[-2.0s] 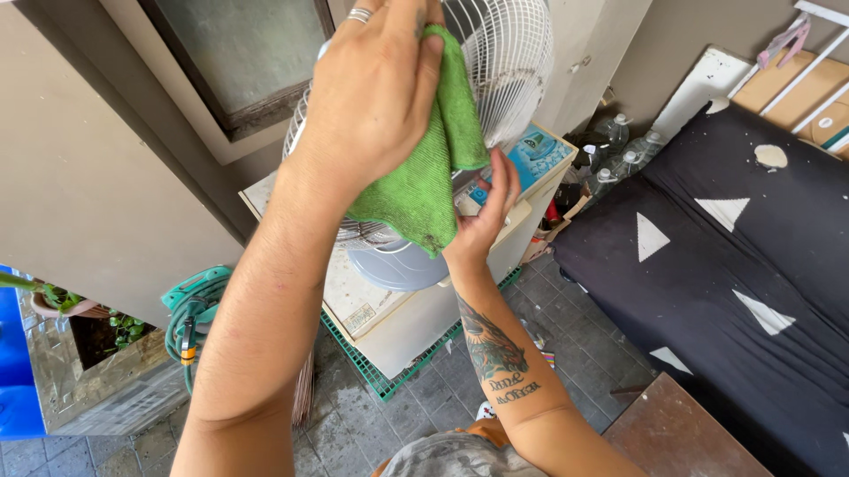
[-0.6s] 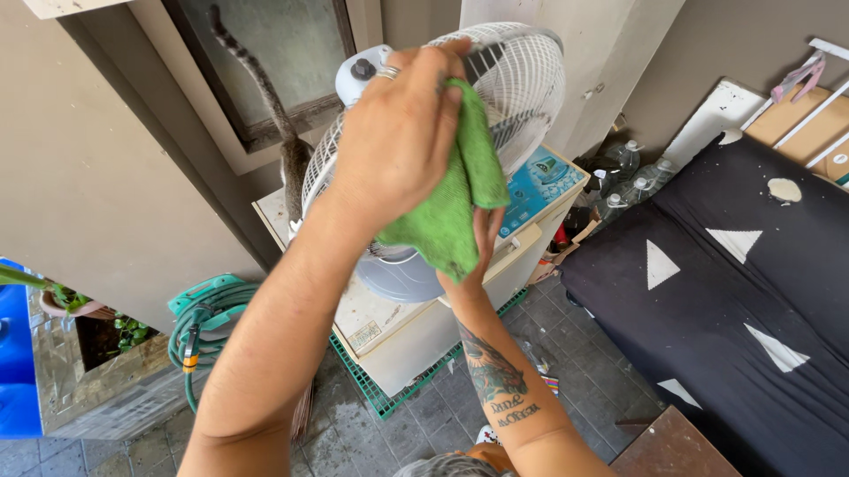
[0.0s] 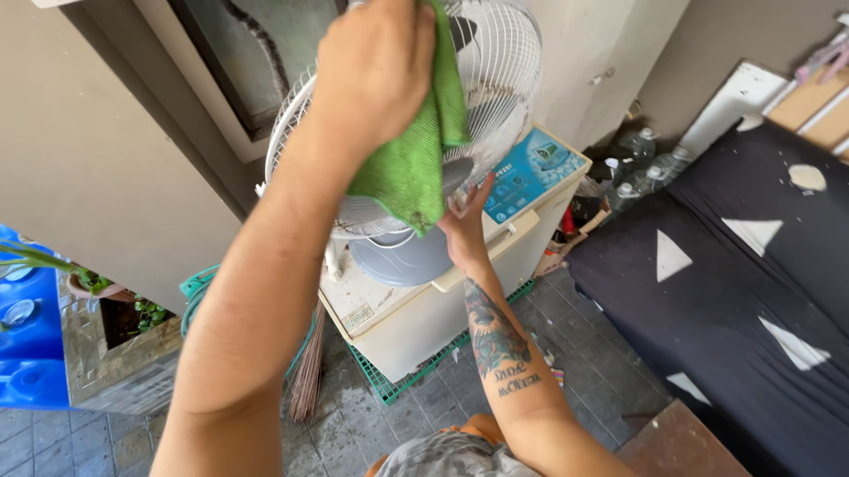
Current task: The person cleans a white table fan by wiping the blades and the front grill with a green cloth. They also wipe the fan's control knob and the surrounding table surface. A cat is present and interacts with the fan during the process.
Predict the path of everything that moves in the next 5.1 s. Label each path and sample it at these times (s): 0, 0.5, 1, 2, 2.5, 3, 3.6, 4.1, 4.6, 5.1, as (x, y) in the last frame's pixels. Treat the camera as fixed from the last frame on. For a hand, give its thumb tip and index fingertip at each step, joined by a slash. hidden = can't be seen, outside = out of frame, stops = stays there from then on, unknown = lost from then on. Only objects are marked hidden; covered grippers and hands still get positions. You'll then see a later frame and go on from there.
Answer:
green cloth: (418, 139) (424, 121) (428, 104) (485, 178) (495, 248) (549, 299) (489, 231) (482, 210) (489, 210) (484, 239)
white table fan: (418, 119) (408, 112) (424, 95) (449, 116) (449, 116) (449, 116) (397, 156) (408, 132) (411, 132) (420, 141)
left hand: (424, 17)/(409, 23) (407, 6)/(397, 8) outside (481, 194)/(468, 159) (491, 256)/(473, 238) (536, 302)/(537, 275) (480, 172)/(474, 103) (467, 91)/outside (463, 87)/outside (465, 93)/outside
right hand: (441, 209)/(494, 179) (437, 195)/(481, 169) (430, 192)/(446, 164) (522, 139)/(509, 120) (524, 218)/(517, 204) (578, 285)/(574, 270) (513, 179)/(506, 148) (453, 152)/(456, 128) (442, 166)/(442, 137) (466, 171)/(468, 150)

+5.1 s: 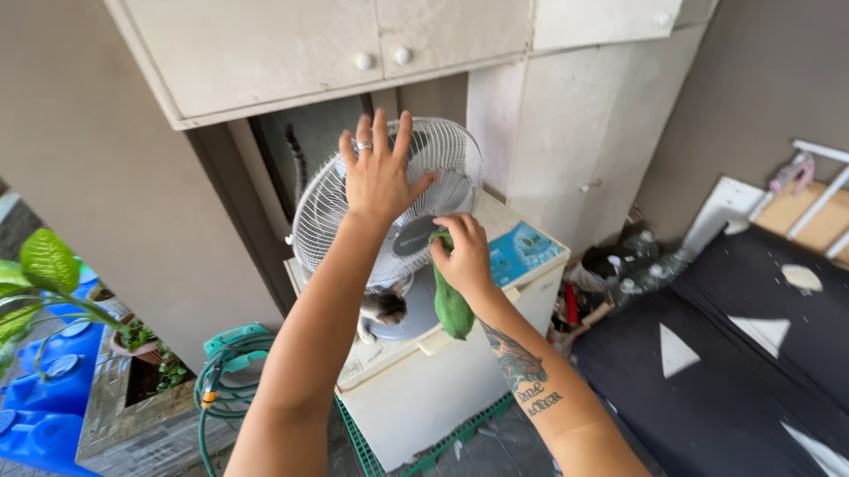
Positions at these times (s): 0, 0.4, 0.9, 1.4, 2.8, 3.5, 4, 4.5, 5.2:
green cloth: (451, 298) (482, 333) (549, 450) outside hidden hidden hidden hidden hidden
white table fan: (387, 209) (368, 204) (368, 204) (368, 204) hidden hidden hidden hidden hidden
left hand: (433, 179)/(406, 113) (470, 325)/(468, 271) (537, 449)/(546, 440) outside unknown
right hand: (437, 240)/(438, 222) (492, 297)/(489, 287) (569, 465)/(572, 442) outside unknown

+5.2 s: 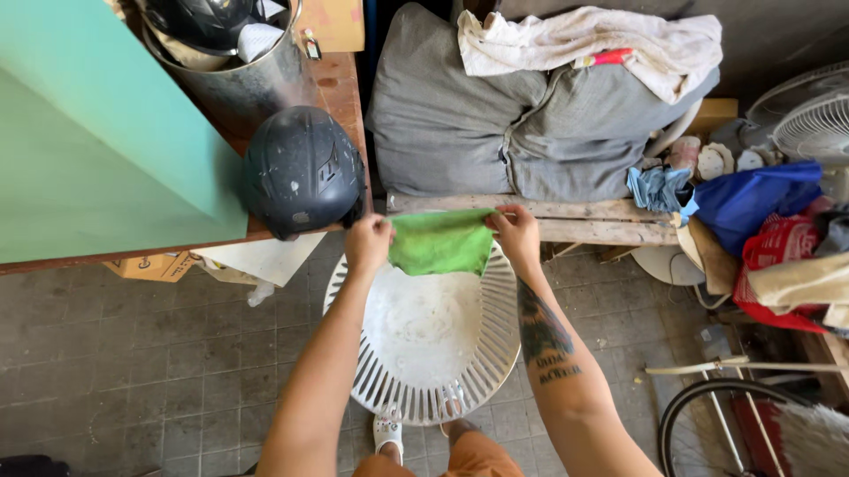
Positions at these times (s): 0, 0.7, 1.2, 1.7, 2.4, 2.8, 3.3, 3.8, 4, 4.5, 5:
green cloth: (440, 242) (446, 208) (480, 209) (534, 235) (562, 255) (574, 274) (530, 322) (530, 322) (530, 322) hidden hidden
left hand: (388, 221)/(387, 219) (408, 252)/(379, 230) (441, 250)/(419, 220) (491, 259)/(479, 231) (518, 299)/(508, 265) (491, 316)/(477, 285) (395, 408)/(376, 393) outside outside outside outside
right hand: (493, 216)/(497, 207) (461, 233)/(461, 209) (491, 229)/(498, 209) (539, 255)/(556, 238) (518, 262)/(528, 222) (509, 285)/(517, 244) (438, 361)/(429, 323) outside outside outside outside

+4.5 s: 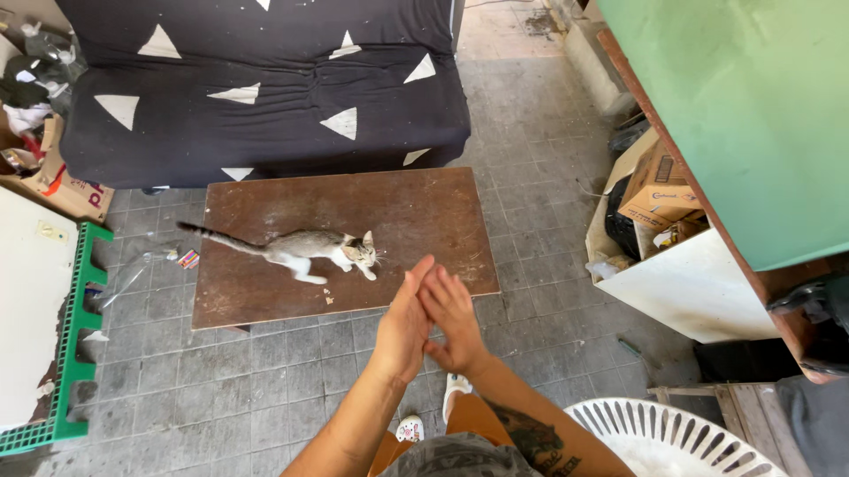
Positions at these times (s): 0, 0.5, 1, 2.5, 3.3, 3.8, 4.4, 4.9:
left hand: (407, 276)/(438, 262) (573, 220)/(575, 190) (699, 144)/(700, 97) outside outside outside outside outside
right hand: (423, 336)/(427, 285) (580, 212)/(600, 185) (770, 179)/(817, 168) outside outside outside outside outside

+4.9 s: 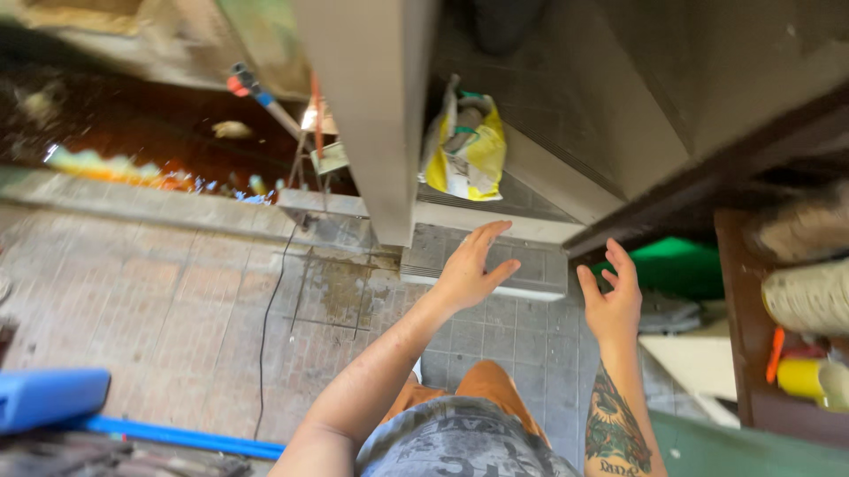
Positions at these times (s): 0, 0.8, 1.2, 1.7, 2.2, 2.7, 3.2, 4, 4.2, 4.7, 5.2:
yellow mug: (800, 378) (800, 378) (800, 378) (800, 378) (800, 378) (800, 378) (800, 378) outside outside outside outside
left hand: (514, 267)/(506, 224) (811, 418)/(834, 373) outside outside outside outside outside outside outside outside outside
right hand: (579, 270)/(608, 243) outside outside outside outside outside outside outside outside outside outside

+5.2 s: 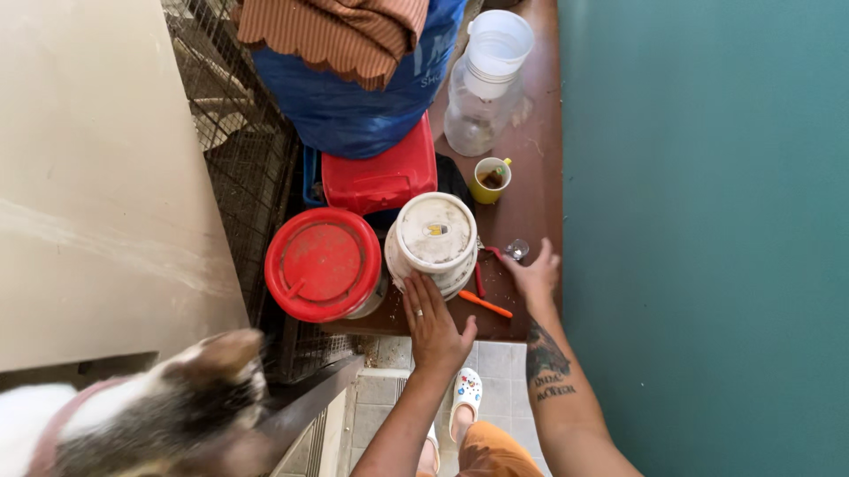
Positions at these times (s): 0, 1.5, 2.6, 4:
left hand: (473, 319)/(424, 276) outside/(486, 472) outside (541, 449)/(512, 406)
right hand: (507, 255)/(546, 236) (492, 454)/(508, 426) outside (635, 450)/(639, 421)

